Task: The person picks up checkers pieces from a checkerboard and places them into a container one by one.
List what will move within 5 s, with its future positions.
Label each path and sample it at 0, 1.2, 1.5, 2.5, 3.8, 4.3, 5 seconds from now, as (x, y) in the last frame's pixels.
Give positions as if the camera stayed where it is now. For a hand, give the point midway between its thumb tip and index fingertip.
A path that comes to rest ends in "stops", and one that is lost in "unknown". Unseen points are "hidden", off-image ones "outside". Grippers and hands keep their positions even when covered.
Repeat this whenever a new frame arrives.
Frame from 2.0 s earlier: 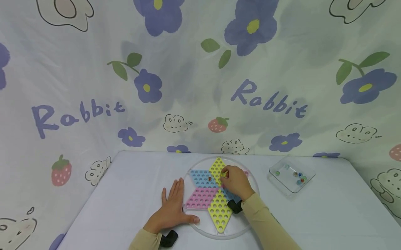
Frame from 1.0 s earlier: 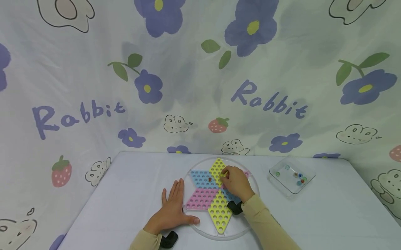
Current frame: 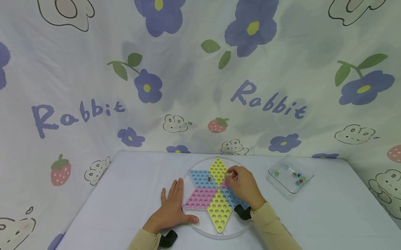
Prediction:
yellow glass marble: (227, 174) (242, 173) (247, 172) (272, 168) hidden hidden (295, 186)
right hand: (221, 176) (237, 174) (242, 172) (267, 169) (264, 167) (255, 167) (237, 170)

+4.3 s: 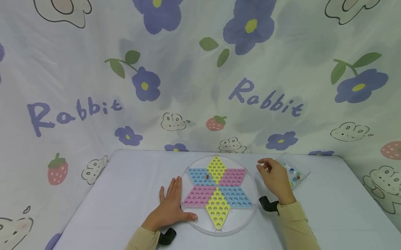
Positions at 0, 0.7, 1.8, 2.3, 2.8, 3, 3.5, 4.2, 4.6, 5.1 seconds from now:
red glass marble: (207, 177) (207, 177) (207, 177) (207, 177) (207, 177) (207, 176) (208, 176) (208, 176) (209, 175) (215, 173)
right hand: (252, 165) (235, 168) (211, 171) (204, 173) (201, 175) (200, 175) (200, 178) (200, 178) (201, 177) (208, 176)

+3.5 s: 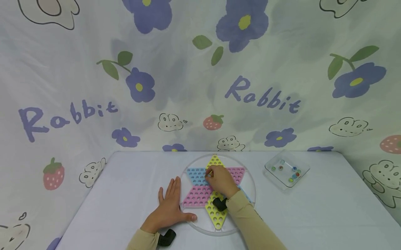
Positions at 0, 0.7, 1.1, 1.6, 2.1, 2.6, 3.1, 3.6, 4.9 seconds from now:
red glass marble: (206, 176) (206, 175) (207, 174) (213, 173) (221, 171) (234, 170) (247, 170) (259, 170) (274, 168)
right hand: (198, 178) (199, 178) (199, 177) (206, 175) (214, 173) (227, 172) (240, 173) (253, 172) (268, 171)

